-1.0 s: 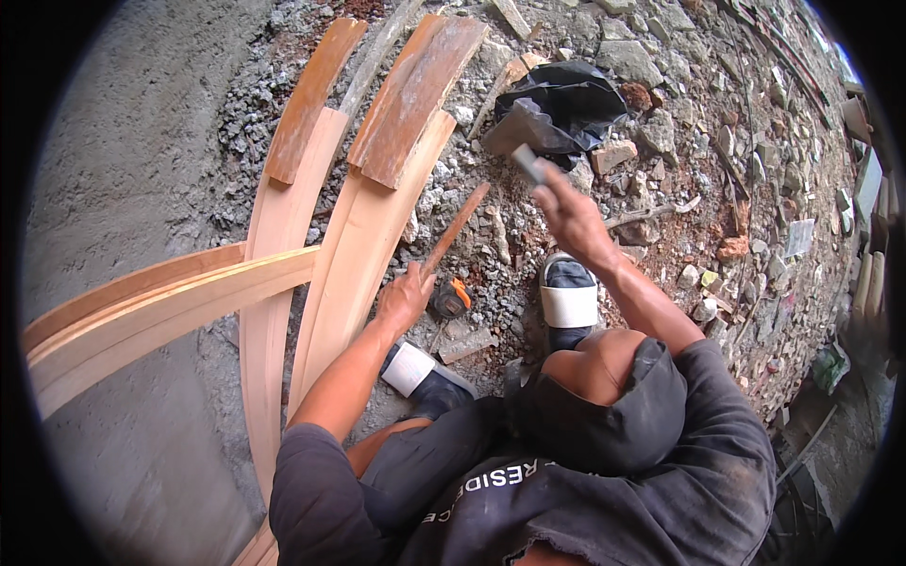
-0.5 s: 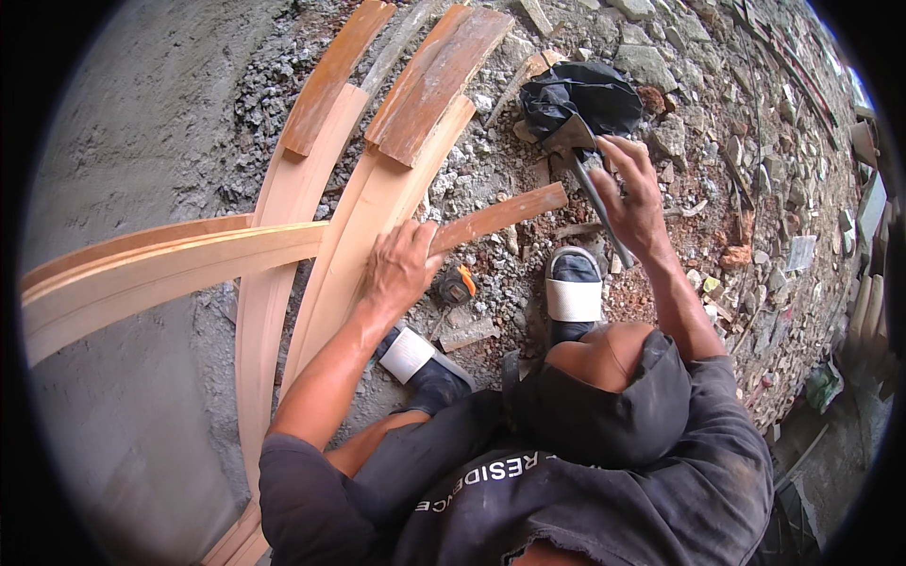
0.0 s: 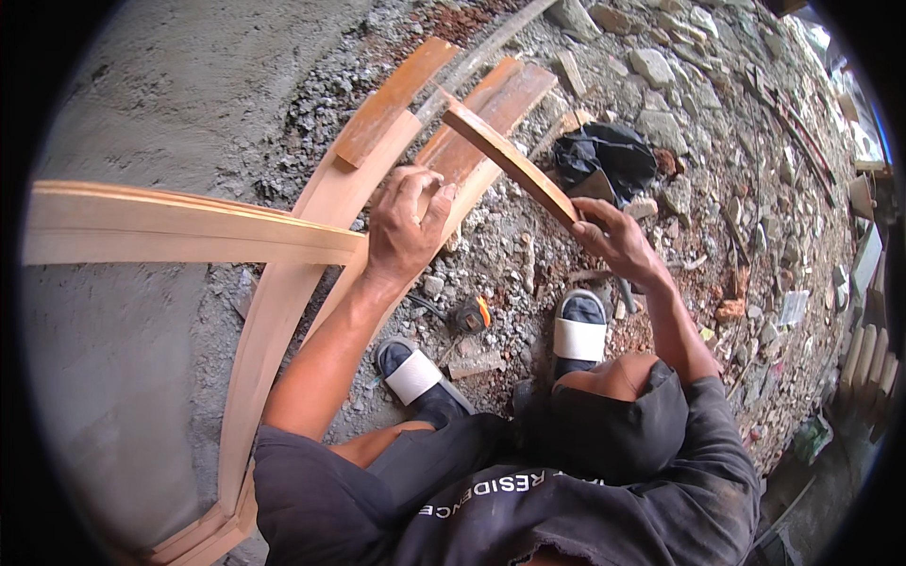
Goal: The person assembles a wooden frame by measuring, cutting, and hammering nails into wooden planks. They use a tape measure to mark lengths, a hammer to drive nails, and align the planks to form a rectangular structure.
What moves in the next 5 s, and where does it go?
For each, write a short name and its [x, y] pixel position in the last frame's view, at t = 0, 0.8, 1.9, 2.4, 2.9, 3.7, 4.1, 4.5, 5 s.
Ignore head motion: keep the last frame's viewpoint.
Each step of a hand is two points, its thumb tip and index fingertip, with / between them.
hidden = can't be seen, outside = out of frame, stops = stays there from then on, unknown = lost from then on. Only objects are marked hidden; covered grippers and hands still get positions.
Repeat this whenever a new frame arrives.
short brown wooden strip: [512, 161] [344, 48] [401, 80] [402, 81] [403, 78] stops
left hand: [459, 193]/[442, 177] [356, 94]/[337, 93] [367, 109]/[368, 107] [366, 105]/[366, 99] [368, 107]/[368, 105] [366, 107]/[364, 106] [365, 106]/[363, 104] [359, 105]/[357, 105] [356, 104]/[355, 103]
right hand: [575, 227]/[576, 202] [549, 218]/[539, 213] [441, 33]/[447, 36] [439, 41]/[447, 48] [449, 34]/[451, 48] [445, 38]/[450, 44] [449, 40]/[454, 42] [568, 80]/[574, 79] [587, 161]/[594, 164]

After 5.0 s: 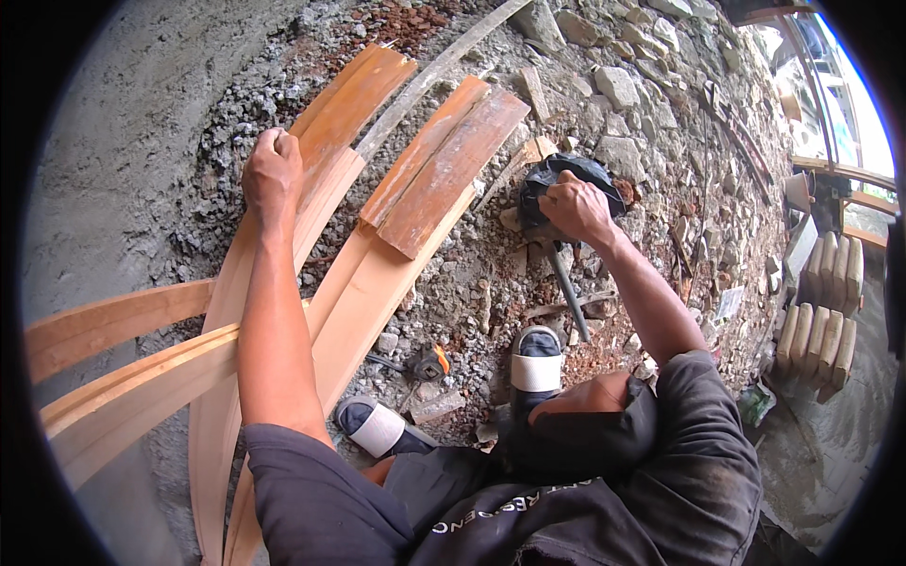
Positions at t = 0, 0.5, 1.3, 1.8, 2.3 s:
left hand: [281, 134]/[279, 129] [278, 134]/[274, 125] [288, 134]/[286, 126] [300, 131]/[292, 131] [296, 125]/[293, 128]
right hand: [547, 195]/[552, 197] [551, 200]/[552, 198] [297, 101]/[304, 102] [289, 116]/[296, 112] [477, 161]/[475, 149]

